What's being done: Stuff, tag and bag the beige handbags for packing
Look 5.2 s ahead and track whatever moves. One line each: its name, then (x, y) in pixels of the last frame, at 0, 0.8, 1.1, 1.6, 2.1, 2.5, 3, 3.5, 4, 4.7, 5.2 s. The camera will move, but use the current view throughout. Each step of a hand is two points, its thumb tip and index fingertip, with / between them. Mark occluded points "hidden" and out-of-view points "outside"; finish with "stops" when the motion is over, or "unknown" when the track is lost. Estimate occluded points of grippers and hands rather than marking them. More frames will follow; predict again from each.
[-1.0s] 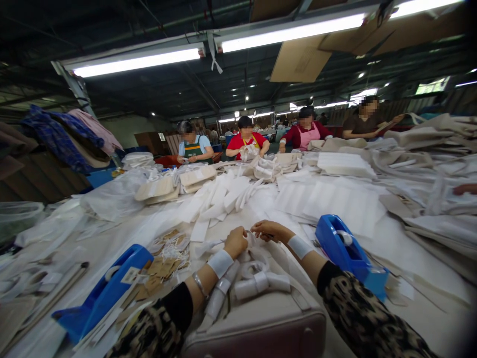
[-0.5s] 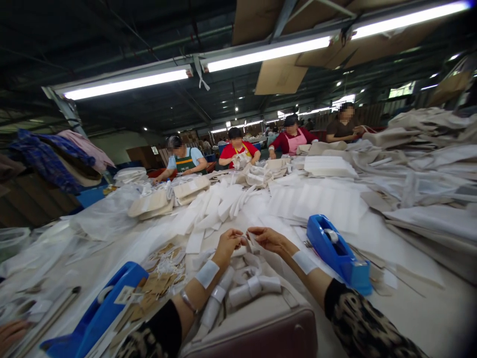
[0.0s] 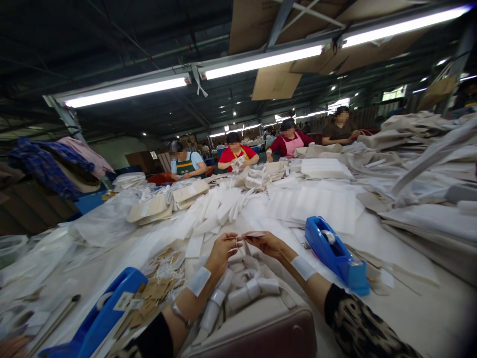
beige handbag with wrapped straps: (252, 313) (252, 313) (252, 313) (252, 313) (252, 313) (252, 313) (252, 313) (252, 313) (257, 334) (242, 328) (244, 326)
brown cardboard hang tag: (252, 235) (244, 239) (244, 239) (257, 239) (268, 240) (263, 255) (263, 255) (263, 255) (263, 255) hidden hidden
left hand: (239, 243)/(236, 237) (241, 239)/(241, 231) (238, 240)/(241, 241) (252, 254)/(256, 255) (209, 201)/(228, 196) (183, 201)/(209, 196) (169, 203)/(206, 192) (167, 282)/(175, 259) outside/(185, 322) (177, 347)/(183, 329) (179, 347)/(182, 335)
right hand: (252, 242)/(247, 236) (240, 241)/(243, 243) (246, 249)/(244, 239) (260, 240)/(260, 244) (271, 240)/(274, 242) (253, 255)/(249, 248) outside/(135, 320) (277, 341)/(265, 285) (299, 348)/(303, 303) (224, 334)/(214, 317) (209, 348)/(196, 330)

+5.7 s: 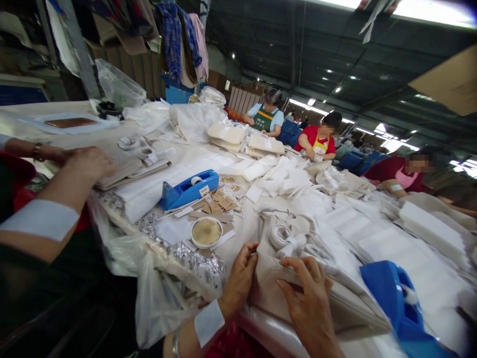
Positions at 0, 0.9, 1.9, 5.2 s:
beige handbag with wrapped straps: (306, 283) (310, 287) (316, 287) (292, 275)
left hand: (259, 254)/(263, 248) (261, 264)/(274, 253) (268, 247)/(274, 244) unknown
right hand: (285, 279)/(282, 266) (282, 287)/(285, 276) (284, 285)/(286, 275) (349, 305)/(344, 291)

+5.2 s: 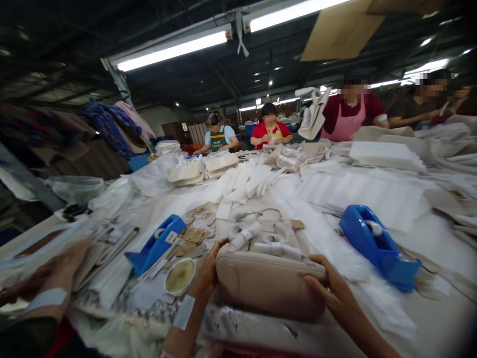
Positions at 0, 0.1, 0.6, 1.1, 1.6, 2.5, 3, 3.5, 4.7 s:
right hand: (308, 276)/(309, 262) (308, 275)/(310, 263) (308, 273)/(310, 257) (298, 265)/(298, 262) (292, 253)/(293, 259) (265, 241)/(265, 242) unknown

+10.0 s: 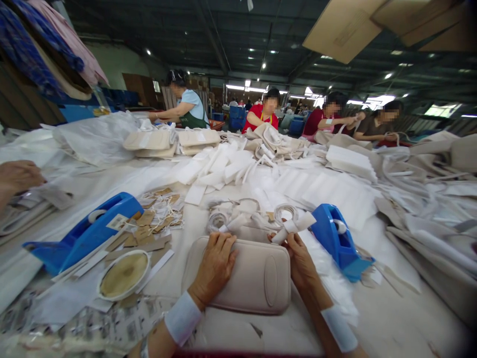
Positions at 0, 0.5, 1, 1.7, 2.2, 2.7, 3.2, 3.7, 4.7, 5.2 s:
left hand: (235, 251)/(239, 241) (235, 251)/(239, 241) (235, 251)/(239, 241) (235, 252)/(238, 241) (234, 253)/(238, 242) (235, 253)/(238, 241) (234, 252)/(237, 240) (237, 245)/(249, 243) (263, 223)/(266, 223) (260, 224)/(262, 221)
right hand: (289, 232)/(284, 228) (290, 221)/(278, 219) (285, 219)/(274, 216) (284, 221)/(273, 218) (272, 215)/(258, 225) (266, 215)/(264, 222) (264, 217)/(267, 206) (273, 221)/(278, 220) (266, 226)/(272, 224) (265, 228)/(269, 226)

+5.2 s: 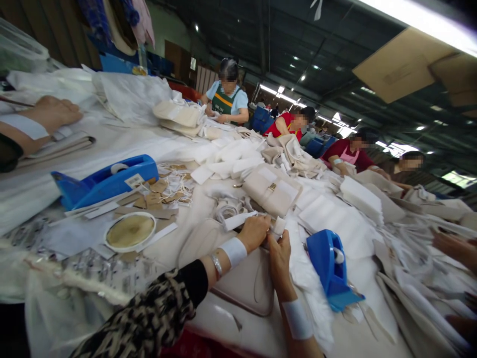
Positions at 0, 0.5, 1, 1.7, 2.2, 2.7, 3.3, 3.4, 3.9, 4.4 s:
beige handbag with wrapped straps: (230, 262) (232, 260) (235, 258) (231, 256) (229, 256) (229, 256) (229, 256) (230, 257) (235, 258) (233, 249)
left hand: (265, 227)/(267, 225) (257, 214)/(270, 212) (241, 225)/(240, 202) (239, 224)/(244, 199) (237, 205)/(240, 191) (227, 197)/(232, 191) (229, 202)/(234, 196) (230, 202)/(235, 193) (257, 206)/(266, 208) (256, 206)/(262, 211)

